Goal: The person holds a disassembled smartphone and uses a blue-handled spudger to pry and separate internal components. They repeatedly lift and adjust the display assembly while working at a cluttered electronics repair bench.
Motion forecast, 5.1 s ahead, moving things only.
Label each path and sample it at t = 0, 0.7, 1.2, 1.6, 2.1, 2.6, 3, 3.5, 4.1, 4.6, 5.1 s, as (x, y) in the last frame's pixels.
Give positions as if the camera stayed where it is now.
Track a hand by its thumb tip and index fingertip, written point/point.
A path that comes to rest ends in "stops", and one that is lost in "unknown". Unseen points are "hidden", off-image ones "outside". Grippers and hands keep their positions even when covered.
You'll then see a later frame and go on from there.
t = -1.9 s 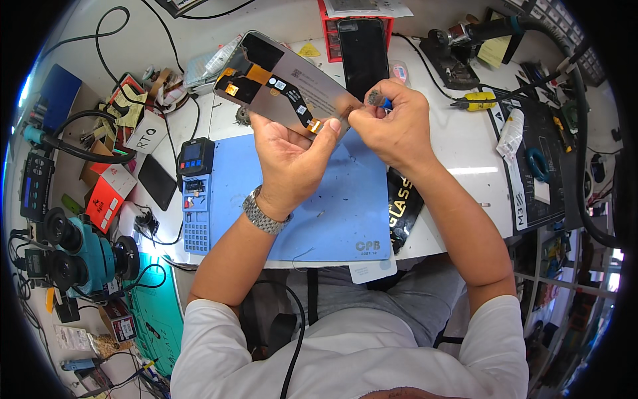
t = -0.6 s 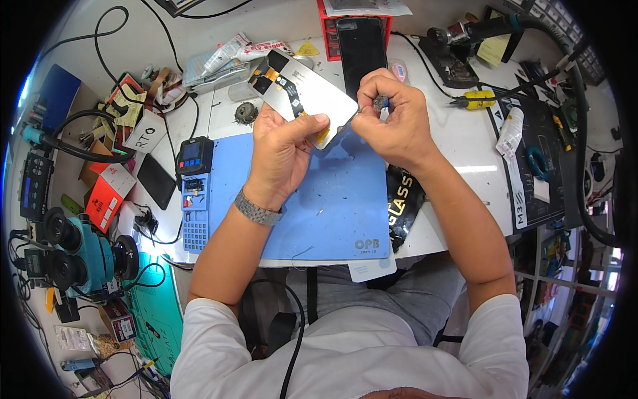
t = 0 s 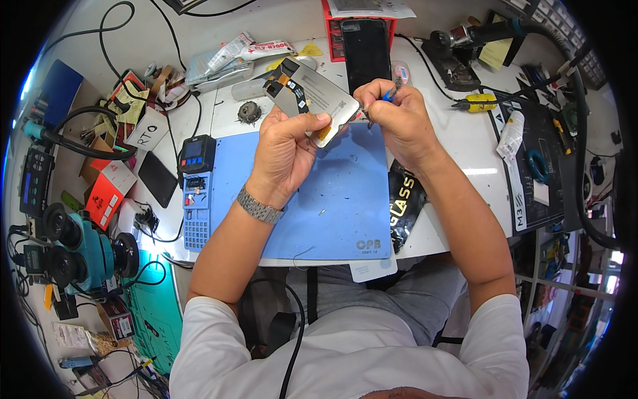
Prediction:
smartphone display assembly: (310, 100) (304, 98) (304, 97) (297, 94) (290, 87) (295, 89) (292, 89) (285, 90) (277, 92) stops
blue-handled spudger: (387, 99) (397, 92) (408, 84) (411, 80) (378, 110) (373, 114) (390, 98) (392, 80) (381, 95) (369, 115) (365, 121)
left hand: (320, 116)/(323, 93) (317, 114)/(313, 89) (316, 117)/(315, 95) (311, 120)/(302, 86) (321, 120)/(288, 75) (325, 123)/(293, 74) (319, 121)/(291, 75) (304, 99)/(294, 79) (302, 100)/(286, 78) (294, 99)/(280, 79) (292, 97)/(278, 78)
right hand: (365, 108)/(366, 110) (373, 93)/(372, 98) (386, 85)/(384, 90) (383, 83)/(381, 89) (354, 122)/(358, 118) (361, 124)/(364, 122) (373, 104)/(377, 107) (408, 46)/(378, 70) (355, 95)/(355, 91) (342, 113)/(342, 109) (340, 118)/(341, 113)

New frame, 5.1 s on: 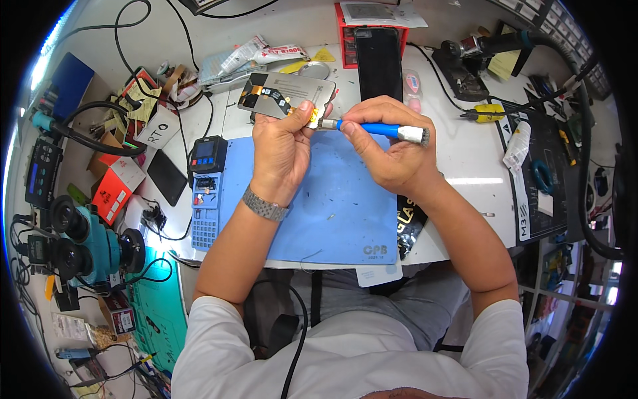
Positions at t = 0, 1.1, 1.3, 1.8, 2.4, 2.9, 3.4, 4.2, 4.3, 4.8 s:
smartphone display assembly: (286, 98) (292, 98) (284, 94) (319, 90) (319, 134) (328, 134) stops
blue-handled spudger: (376, 129) (365, 137) (395, 109) (429, 84) (422, 95) (416, 110) (416, 113) (418, 114) (429, 106) (428, 107)
left hand: (305, 102)/(291, 83) (310, 102)/(299, 80) (309, 100)/(294, 78) (302, 91)/(298, 77) (321, 103)/(323, 73) (349, 125)/(357, 101) (352, 127)/(360, 105) (354, 128)/(362, 111) stops
right hand: (352, 125)/(353, 120) (341, 138)/(342, 134) (368, 104)/(366, 97) (402, 72)/(407, 69) (381, 96)/(387, 79) (362, 114)/(360, 107) (361, 116)/(360, 110) (362, 117)/(362, 114) (368, 110)/(368, 107) (364, 116)/(364, 111)

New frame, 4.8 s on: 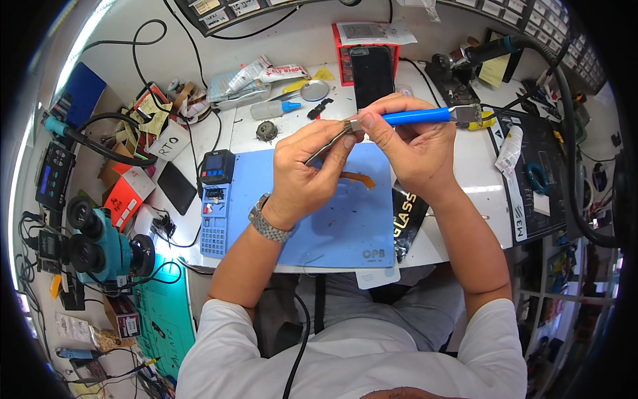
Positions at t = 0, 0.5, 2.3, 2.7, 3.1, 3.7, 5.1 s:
smartphone display assembly: (328, 148) (327, 149) (331, 174) (331, 171) (322, 147) (323, 150) (331, 172)
blue-handled spudger: (413, 118) (411, 122) (409, 118) (408, 113) (408, 117) (405, 129) (411, 113)
left hand: (350, 141)/(355, 126) (350, 142)/(355, 128) (331, 128)/(340, 116) (336, 130)/(341, 114) (342, 140)/(349, 120) (347, 143)/(354, 130) (339, 132)/(342, 117)
right hand: (357, 129)/(357, 125) (355, 133)/(356, 128) (364, 114)/(365, 110) (364, 106)/(364, 104) (362, 118)/(357, 117) (355, 128)/(355, 127) (366, 109)/(365, 107)

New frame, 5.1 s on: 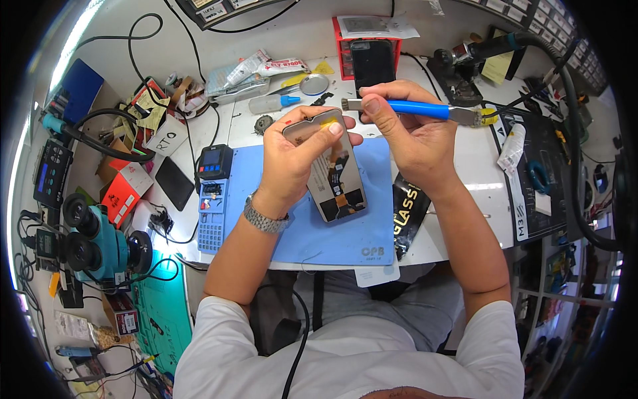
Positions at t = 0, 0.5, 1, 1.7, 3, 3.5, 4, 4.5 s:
smartphone display assembly: (330, 168) (331, 171) (328, 170) (291, 124) (276, 117) (285, 111) stops
blue-handled spudger: (414, 108) (396, 116) (393, 116) (375, 122) (339, 116) (381, 107) (394, 113) (389, 120)
left hand: (338, 127)/(341, 111) (331, 126)/(337, 115) (322, 120)/(327, 110) (254, 91)/(275, 81) (261, 113)/(268, 81) (302, 117)/(280, 86) (301, 111)/(275, 82) (301, 110)/(276, 84)
right hand: (367, 102)/(366, 101) (353, 117)/(352, 117) (346, 126)/(350, 123) (342, 139)/(345, 144) (324, 137)/(333, 146) (351, 116)/(350, 123) (355, 113)/(354, 104) (348, 127)/(345, 121)

